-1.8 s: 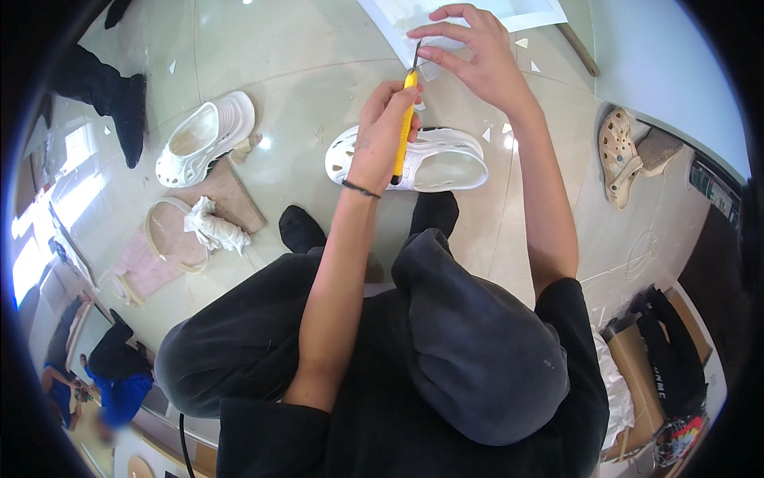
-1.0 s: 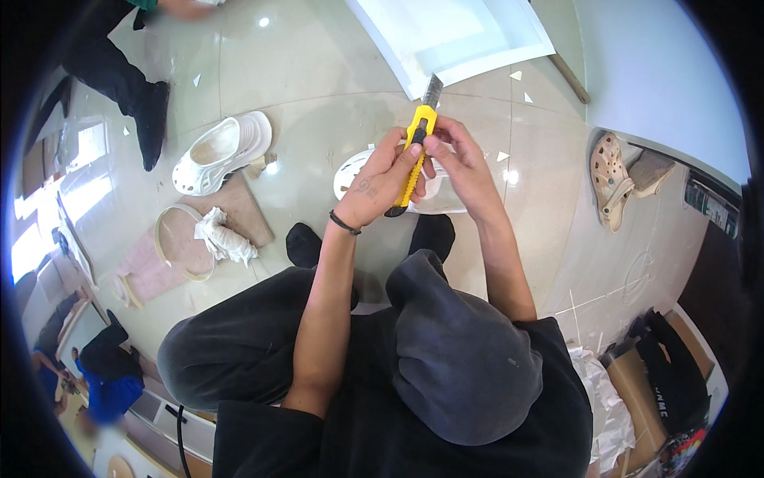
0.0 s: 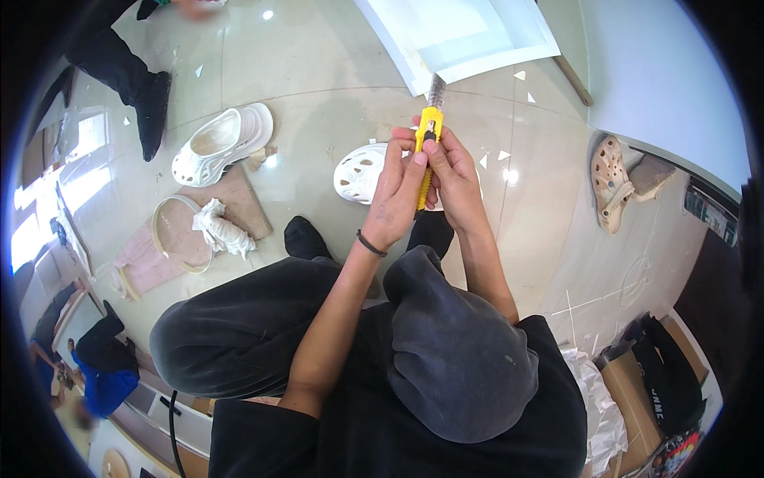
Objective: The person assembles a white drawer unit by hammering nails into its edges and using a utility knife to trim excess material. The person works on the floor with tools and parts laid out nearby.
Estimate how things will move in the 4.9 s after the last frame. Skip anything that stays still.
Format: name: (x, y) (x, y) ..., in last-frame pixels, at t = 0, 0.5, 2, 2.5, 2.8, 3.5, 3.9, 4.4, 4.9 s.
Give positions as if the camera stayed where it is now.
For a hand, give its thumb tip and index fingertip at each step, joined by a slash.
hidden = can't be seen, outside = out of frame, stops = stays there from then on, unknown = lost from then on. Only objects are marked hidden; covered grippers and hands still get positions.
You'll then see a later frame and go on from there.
yellow utility knife: (427, 143) (430, 146) (421, 144) (422, 147) (426, 146) (429, 142) (422, 128) (419, 136) (418, 135)
left hand: (419, 155)/(425, 146) (426, 160)/(434, 146) (417, 147)/(428, 158) (420, 149)/(431, 154) (422, 144)/(434, 156) (432, 138)/(428, 131) (427, 116)/(427, 119) (427, 117)/(424, 103) (421, 111)/(423, 101)
right hand: (429, 135)/(412, 120) (437, 132)/(420, 127) (441, 128)/(406, 132) (432, 127)/(406, 138) (436, 126)/(408, 138) (444, 117)/(438, 124) (458, 77)/(456, 62) (441, 74)/(442, 67) (436, 73)/(439, 69)

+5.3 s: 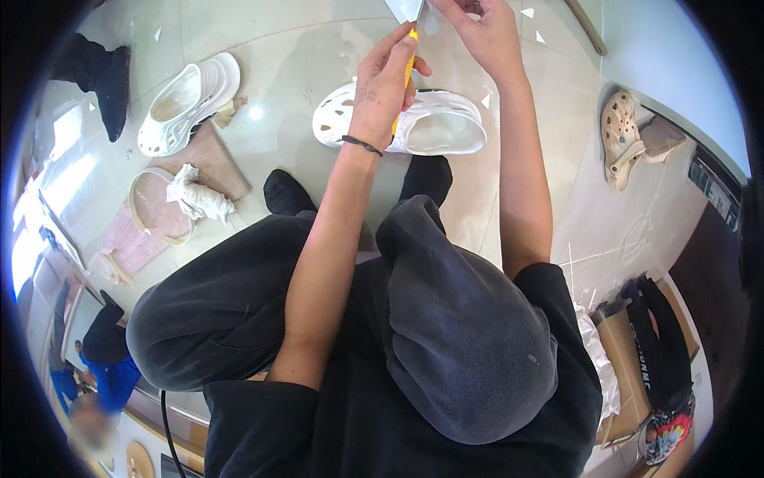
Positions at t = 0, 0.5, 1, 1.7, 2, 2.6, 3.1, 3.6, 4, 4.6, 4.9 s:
yellow utility knife: (407, 67) (408, 66) (410, 65) (411, 67) (409, 72) (405, 69) (406, 59) (413, 49) stops
left hand: (412, 40)/(412, 29) (412, 40)/(419, 32) (412, 35)/(420, 32) (418, 32)/(421, 33) (415, 36)/(418, 35) (413, 37)/(417, 32) (420, 37)/(405, 31) (426, 38)/(410, 49) (427, 34)/(412, 52) unknown
right hand: (432, 1)/outside (434, 2)/outside (436, 3)/outside (435, 2)/(437, 1) (433, 3)/(437, 3) (432, 1)/(436, 1) (432, 1)/(437, 3) outside outside (448, 0)/outside (445, 2)/outside

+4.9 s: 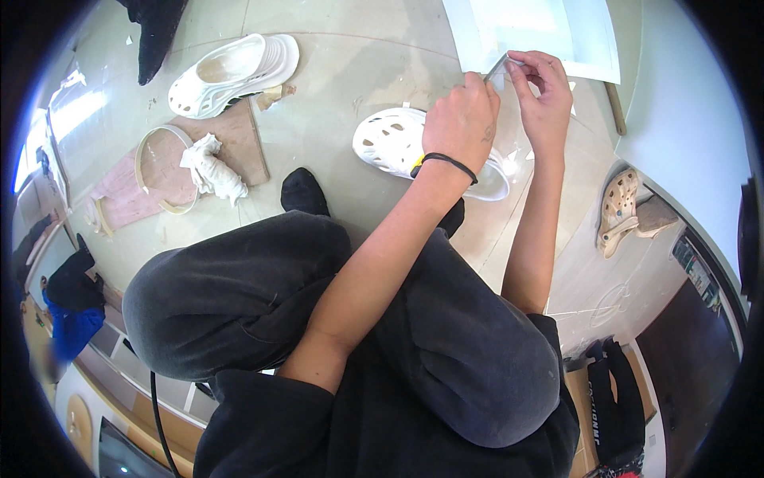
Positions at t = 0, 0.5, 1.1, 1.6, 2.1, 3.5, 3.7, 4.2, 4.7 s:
yellow utility knife: (470, 98) (472, 100) (467, 102) (469, 97) (467, 93) (463, 104) stops
left hand: (489, 89)/(470, 101) (490, 90)/(471, 101) (489, 88)/(472, 102) (488, 85)/(468, 98) (486, 85)/(466, 98) (479, 96)/(460, 103) (476, 102)/(459, 108) stops
right hand: (511, 62)/(511, 52) (510, 59)/(509, 52) (505, 60)/(507, 52) (507, 58)/(507, 50) (505, 58)/(508, 54) (514, 70)/(511, 55) (512, 74)/(506, 65) (515, 74)/(510, 65) (499, 80)/(507, 64)

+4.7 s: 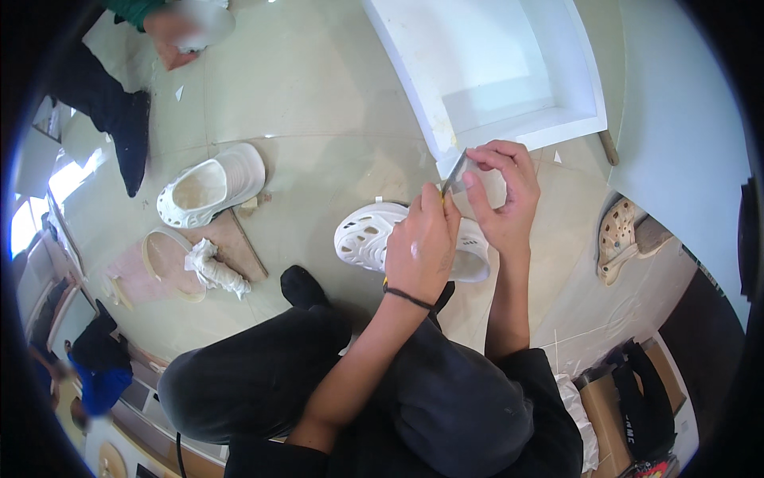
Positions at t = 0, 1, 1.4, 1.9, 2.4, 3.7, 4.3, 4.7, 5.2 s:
yellow utility knife: (434, 206) (424, 217) (436, 211) (428, 193) (444, 176) (435, 188) stops
claw hammer with wooden handle: (604, 139) (604, 139) (604, 122) (644, 177) (525, 236) (497, 210) stops
left hand: (449, 201)/(435, 208) (435, 213)/(426, 215) (446, 201)/(438, 205) (442, 182)/(438, 196) (443, 166)/(446, 184) (443, 179)/(442, 181) (444, 182)/(443, 163) stops
right hand: (466, 172)/(473, 153) (620, 104)/(623, 90) (586, 79)/(591, 70) (661, 123)/(651, 118) (505, 170)/(521, 158) (466, 131)/(487, 125) (467, 132)/(485, 126) (466, 132)/(487, 121) (462, 138)/(488, 118)

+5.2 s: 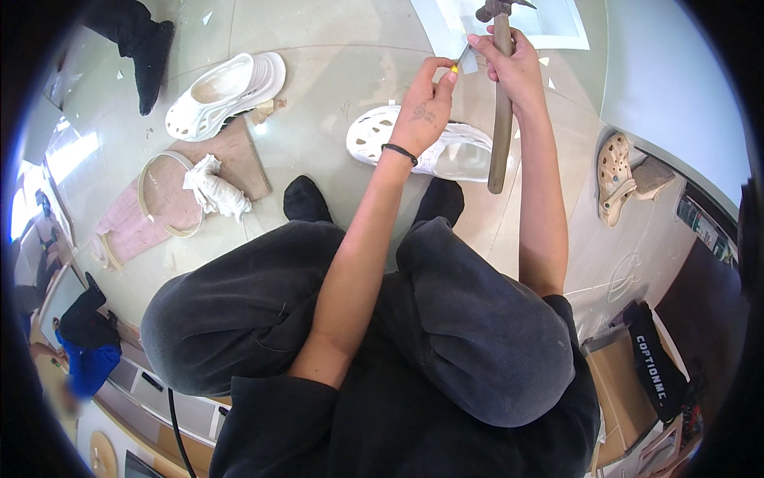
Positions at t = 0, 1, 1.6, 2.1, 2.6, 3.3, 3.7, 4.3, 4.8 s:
yellow utility knife: (446, 81) (440, 88) (446, 100) (447, 105) (446, 99) (435, 111) (436, 106) stops
left hand: (452, 73)/(452, 65) (446, 85)/(447, 70) (455, 101)/(427, 80) (456, 110)/(434, 110) (450, 102)/(451, 79) (438, 113)/(436, 95) (439, 107)/(437, 93) stops
right hand: (467, 38)/(486, 34) (491, 55)/(502, 53) (472, 51)/(494, 46) (473, 54)/(494, 48) (467, 57)/(491, 47) (490, 85)/(507, 72) (460, 70)/(490, 56) (456, 73)/(490, 55) (455, 74)/(489, 55)

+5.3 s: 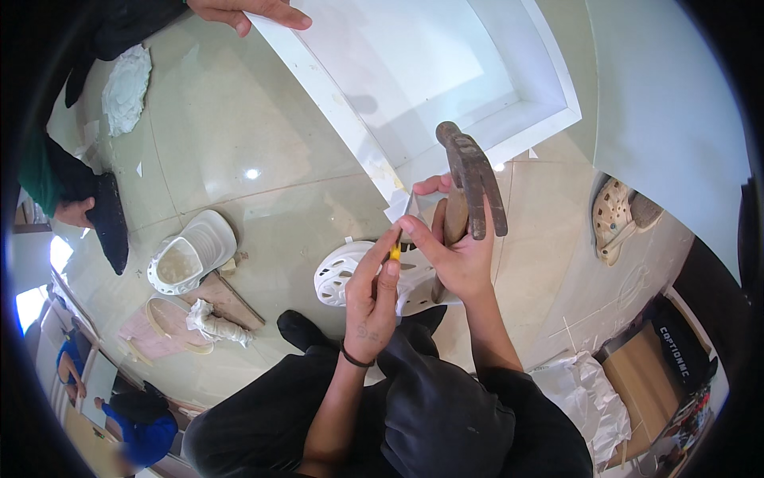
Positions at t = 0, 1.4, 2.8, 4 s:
yellow utility knife: (392, 261) (395, 241) (391, 220) (391, 227)
left hand: (394, 262)/(388, 227) (396, 246)/(384, 215) (399, 220)/(392, 198) (397, 226)/(396, 203)
right hand: (405, 223)/(439, 173) (405, 200)/(444, 162) (409, 176)/(440, 145) (402, 183)/(444, 142)

